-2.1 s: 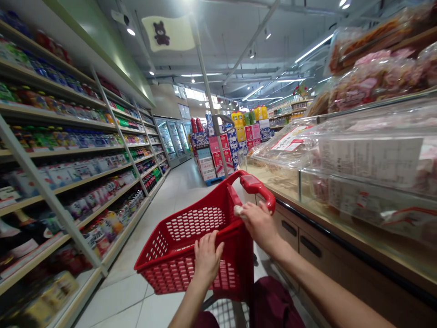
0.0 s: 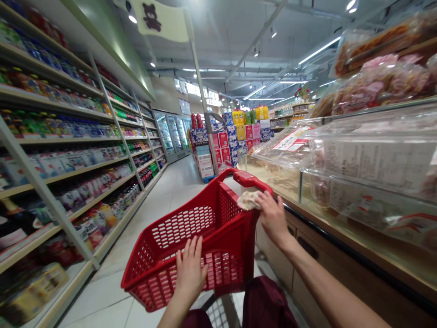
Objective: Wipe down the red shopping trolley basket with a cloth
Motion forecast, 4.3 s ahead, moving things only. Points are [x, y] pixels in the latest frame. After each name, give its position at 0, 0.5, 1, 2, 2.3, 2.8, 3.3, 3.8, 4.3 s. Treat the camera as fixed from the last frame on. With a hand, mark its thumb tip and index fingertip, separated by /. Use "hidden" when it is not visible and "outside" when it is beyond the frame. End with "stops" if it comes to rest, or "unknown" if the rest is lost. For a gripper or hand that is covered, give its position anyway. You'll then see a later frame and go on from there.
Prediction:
red shopping trolley: [199, 244] [203, 244] [201, 236] [202, 236] [200, 234] [202, 236] [197, 235] [194, 238] [200, 232]
white cloth: [249, 200] [255, 197] [253, 198] [235, 242] [224, 246] [199, 264] [130, 281] [156, 275] [158, 255]
left hand: [202, 257]/[201, 236] [205, 263]/[205, 239] [201, 257]/[202, 234] [200, 257]/[201, 233] [197, 259]/[199, 234] [158, 276]/[172, 249] [124, 298]/[132, 269] [130, 295]/[144, 263] [149, 281]/[159, 254]
right hand: [257, 212]/[246, 203] [266, 211]/[257, 201] [262, 221]/[254, 211] [241, 242]/[234, 238] [230, 246]/[224, 245] [201, 268]/[198, 270] [139, 292]/[138, 289] [165, 277]/[161, 276] [174, 259]/[166, 253]

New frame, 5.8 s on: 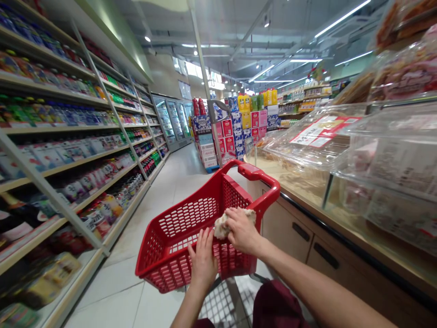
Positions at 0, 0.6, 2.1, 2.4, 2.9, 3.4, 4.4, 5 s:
red shopping trolley: [203, 230] [203, 229] [205, 226] [205, 225] [205, 223] [203, 216] [198, 230] [198, 235]
white cloth: [224, 225] [253, 197] [262, 189] [242, 208] [234, 211] [234, 208] [194, 234] [170, 251]
left hand: [207, 257]/[213, 230] [207, 256]/[213, 229] [210, 255]/[215, 228] [211, 255]/[215, 227] [232, 223]/[229, 205] [228, 208]/[231, 199] [194, 240]/[199, 230] [184, 254]/[188, 238]
right hand: [230, 227]/[227, 225] [256, 199]/[252, 195] [261, 196]/[254, 190] [248, 210]/[240, 205] [240, 213]/[230, 198] [249, 195]/[240, 187] [242, 211]/[237, 204] [229, 218]/[231, 213]

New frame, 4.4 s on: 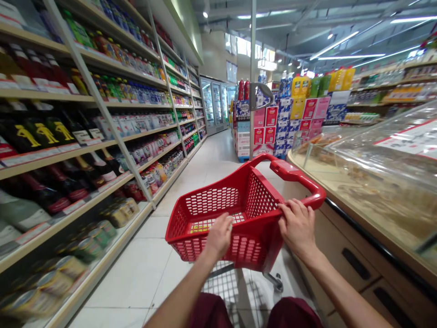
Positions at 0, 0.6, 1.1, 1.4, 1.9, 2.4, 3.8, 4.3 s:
red shopping trolley: [232, 219] [231, 223] [233, 224] [235, 222] [242, 221] [243, 218] stops
white cloth: [226, 220] [204, 227] [210, 223] [183, 226] [212, 220] [245, 216] [249, 216] [241, 218]
left hand: [226, 225]/[232, 218] [214, 235]/[221, 222] [206, 235]/[212, 223] [191, 231]/[194, 218] [215, 228]/[221, 216] [242, 227]/[252, 214] [248, 229]/[258, 216] [237, 231]/[246, 218]
right hand: [283, 215]/[278, 205] [267, 217]/[269, 212] [268, 219]/[273, 214] [270, 220]/[276, 215] [274, 219]/[276, 215] [288, 216]/[284, 209] [281, 220]/[274, 213] [267, 226]/[260, 217]

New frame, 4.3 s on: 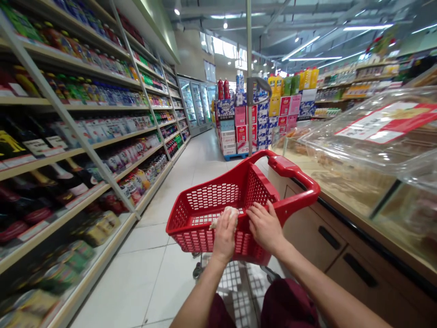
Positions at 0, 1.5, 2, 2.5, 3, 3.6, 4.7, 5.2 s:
white cloth: [228, 214] [217, 216] [222, 214] [225, 213] [229, 212] [198, 220] [207, 217] [207, 216]
left hand: [226, 227]/[233, 213] [213, 230]/[222, 217] [219, 229]/[228, 216] [221, 227]/[231, 215] [226, 227]/[235, 214] [200, 229]/[204, 215] [208, 226]/[214, 214] [207, 226]/[214, 215]
right hand: [252, 217]/[246, 210] [253, 221]/[246, 210] [254, 221]/[247, 210] [257, 219]/[250, 209] [262, 217]/[256, 205] [261, 217]/[255, 206] [258, 220]/[252, 207] [262, 217]/[256, 205]

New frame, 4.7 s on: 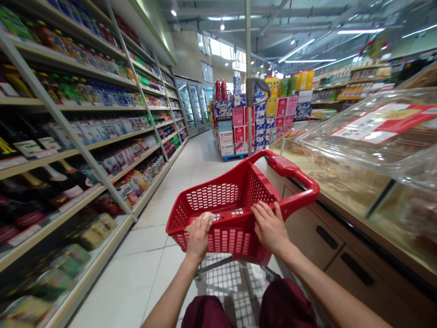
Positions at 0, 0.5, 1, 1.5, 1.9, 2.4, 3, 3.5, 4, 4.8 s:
red shopping trolley: [229, 210] [235, 211] [236, 210] [233, 206] [230, 209] [230, 207] [228, 202] [231, 206] [233, 205] [230, 201]
white cloth: [206, 219] [206, 219] [188, 223] [211, 236] [234, 235] [237, 231] [205, 222] [225, 234] [254, 221] [234, 232]
left hand: [206, 228]/[213, 216] [206, 228]/[213, 217] [182, 233]/[189, 222] [207, 243]/[212, 230] [230, 250]/[238, 233] [237, 250]/[245, 241] [207, 232]/[216, 220] [218, 235]/[223, 223] [227, 243]/[229, 230] [217, 243]/[228, 231]
right hand: [257, 221]/[251, 208] [261, 218]/[255, 206] [263, 219]/[256, 206] [256, 219]/[250, 204] [246, 222]/[241, 211] [248, 237]/[241, 226] [248, 230]/[243, 222] [263, 234]/[259, 224] [259, 233]/[252, 220] [234, 239]/[230, 225]

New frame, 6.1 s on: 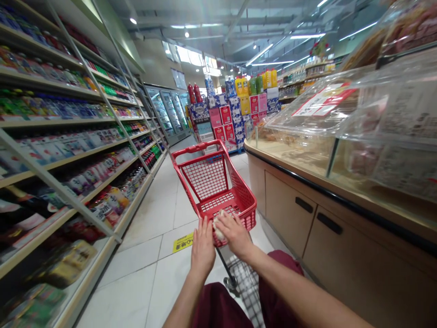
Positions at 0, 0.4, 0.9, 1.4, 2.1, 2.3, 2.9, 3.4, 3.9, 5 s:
white cloth: [219, 225] [232, 219] [246, 209] [250, 210] [243, 208] [253, 197] [250, 206] [249, 205] [256, 200] [233, 218]
left hand: [206, 239]/[212, 222] [209, 240]/[215, 220] [210, 240]/[216, 220] [211, 240]/[218, 221] [210, 241]/[217, 222] [212, 241]/[218, 222] [212, 242]/[217, 222] [215, 243]/[221, 223] [218, 242]/[221, 222] [213, 243]/[217, 221]
right hand: [228, 230]/[218, 223] [242, 223]/[231, 215] [249, 218]/[243, 206] [255, 208]/[250, 207] [247, 216]/[246, 214] [258, 203]/[251, 199] [261, 207]/[252, 202] [255, 213]/[247, 211] [260, 215]/[250, 206] [240, 234]/[234, 231]

